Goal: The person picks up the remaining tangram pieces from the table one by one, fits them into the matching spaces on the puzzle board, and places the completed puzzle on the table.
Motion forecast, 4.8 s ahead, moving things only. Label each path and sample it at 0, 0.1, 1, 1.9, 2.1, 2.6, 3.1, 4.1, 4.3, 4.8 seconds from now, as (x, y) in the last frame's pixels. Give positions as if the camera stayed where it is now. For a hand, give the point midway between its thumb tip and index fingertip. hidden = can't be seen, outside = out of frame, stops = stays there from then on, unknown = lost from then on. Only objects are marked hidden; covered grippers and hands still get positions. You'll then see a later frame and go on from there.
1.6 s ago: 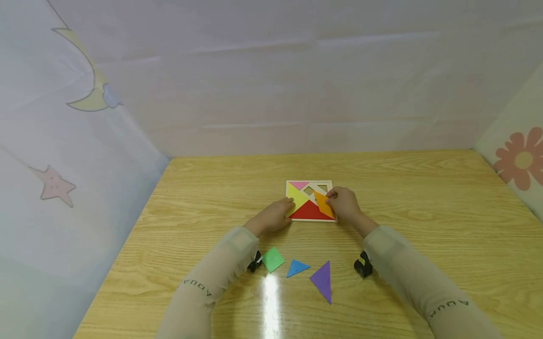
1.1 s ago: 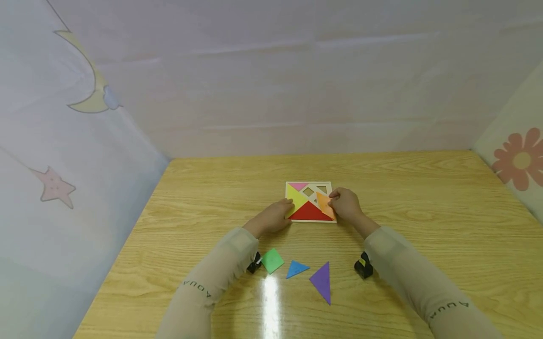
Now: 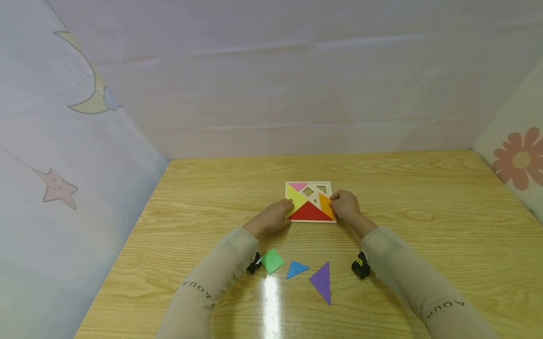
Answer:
right hand: (338, 203) (338, 203) (338, 204) (340, 206) (339, 207) (337, 212) (335, 217) (314, 238) (311, 241) (303, 251)

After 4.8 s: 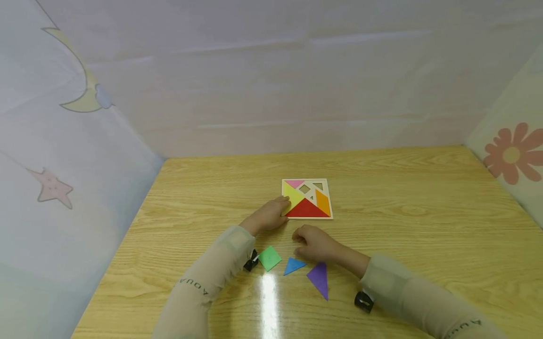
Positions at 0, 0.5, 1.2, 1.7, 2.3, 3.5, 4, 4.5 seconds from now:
right hand: (300, 248) (291, 254) (285, 261) (281, 260) (277, 258) (280, 265) stops

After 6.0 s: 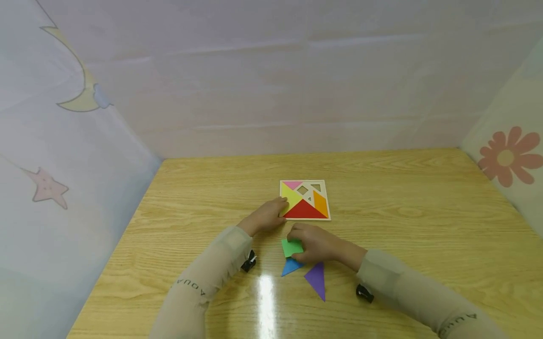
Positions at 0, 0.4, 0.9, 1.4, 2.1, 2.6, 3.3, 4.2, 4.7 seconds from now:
green square tangram piece: (292, 247) (295, 242) (299, 235) (302, 227) (302, 218) (302, 212) (303, 207) (304, 200) (305, 197)
right hand: (295, 252) (299, 246) (303, 241) (306, 234) (306, 224) (306, 217) (307, 212) (308, 205) (310, 203)

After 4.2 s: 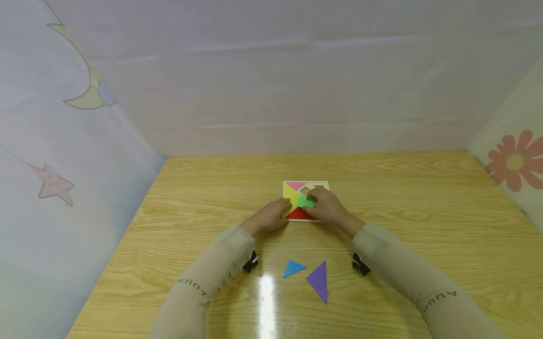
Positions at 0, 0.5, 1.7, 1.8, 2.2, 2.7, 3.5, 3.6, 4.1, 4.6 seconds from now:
right hand: (311, 206) (313, 204) (314, 198) stops

